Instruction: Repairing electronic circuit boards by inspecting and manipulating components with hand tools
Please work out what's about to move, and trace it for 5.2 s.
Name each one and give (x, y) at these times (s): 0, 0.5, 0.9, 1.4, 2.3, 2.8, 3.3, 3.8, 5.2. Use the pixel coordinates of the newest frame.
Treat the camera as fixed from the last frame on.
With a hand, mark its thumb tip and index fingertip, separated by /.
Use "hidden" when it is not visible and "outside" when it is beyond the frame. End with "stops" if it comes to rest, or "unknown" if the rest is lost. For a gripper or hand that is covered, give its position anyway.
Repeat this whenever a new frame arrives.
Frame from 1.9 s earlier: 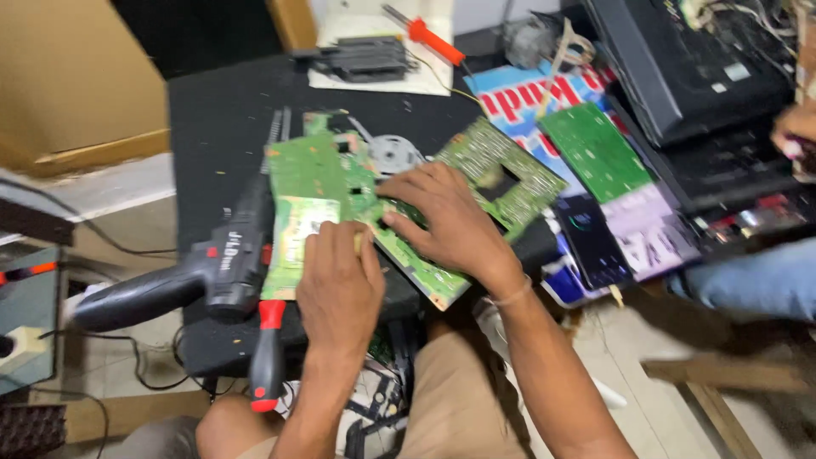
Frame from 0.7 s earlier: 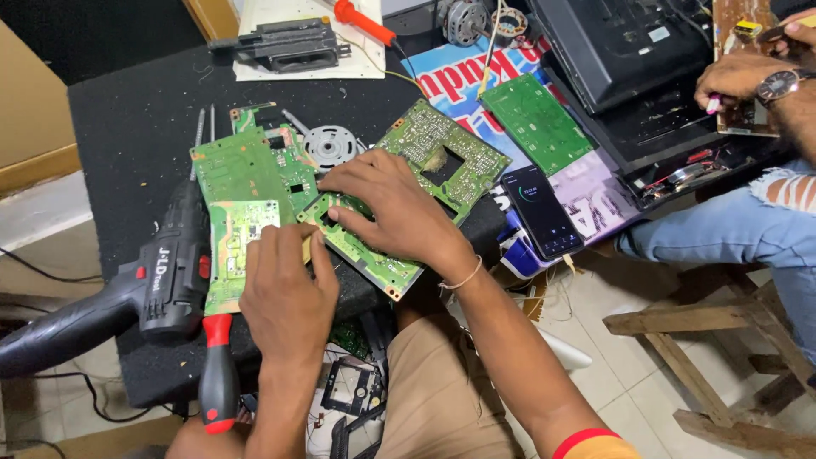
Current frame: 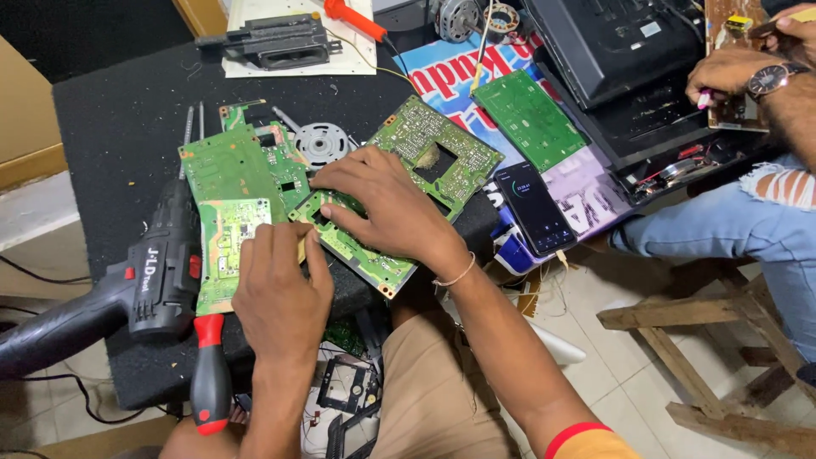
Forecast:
small yellowish hand tool: (302, 249) (302, 242) (302, 237) (296, 251) (283, 243) hidden hidden hidden hidden
left hand: (308, 234)/(306, 232) (304, 232)/(302, 216) (306, 235)/(303, 218) (305, 242)/(292, 238) (285, 238)/(283, 219) (289, 235)/(297, 224) (293, 238)/(300, 228) (295, 239)/(302, 229) (299, 241)/(306, 235)
right hand: (319, 210)/(311, 188) (392, 191)/(383, 179) (524, 256)/(520, 246) (381, 248)/(380, 244) (322, 219)/(311, 196) (317, 221)/(310, 190) stops

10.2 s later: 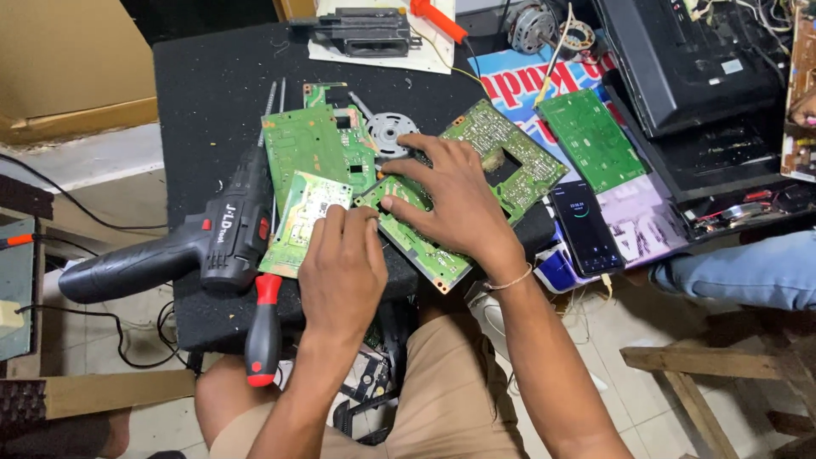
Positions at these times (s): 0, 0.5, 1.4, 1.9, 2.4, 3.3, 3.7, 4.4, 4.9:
left hand: (368, 221)/(372, 216) (371, 221)/(375, 217) (366, 222)/(368, 216) (372, 224)/(374, 218) (374, 227)/(375, 224) (373, 229)/(374, 232) (372, 225)/(372, 226) (372, 227)/(373, 232) (376, 226)/(374, 233)

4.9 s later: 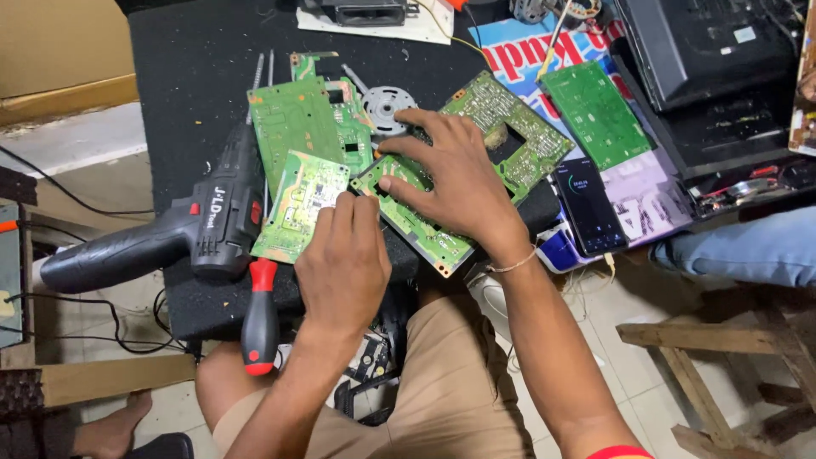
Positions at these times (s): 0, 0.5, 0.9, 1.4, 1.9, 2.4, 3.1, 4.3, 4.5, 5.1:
left hand: (373, 208)/(371, 215) (369, 210)/(370, 210) (354, 198)/(350, 187) (356, 199)/(354, 185) (366, 190)/(361, 186) (368, 189)/(366, 191) stops
right hand: (381, 183)/(380, 152) (381, 180)/(380, 152) (385, 178)/(382, 147) (398, 172)/(393, 146) (394, 178)/(388, 143) stops

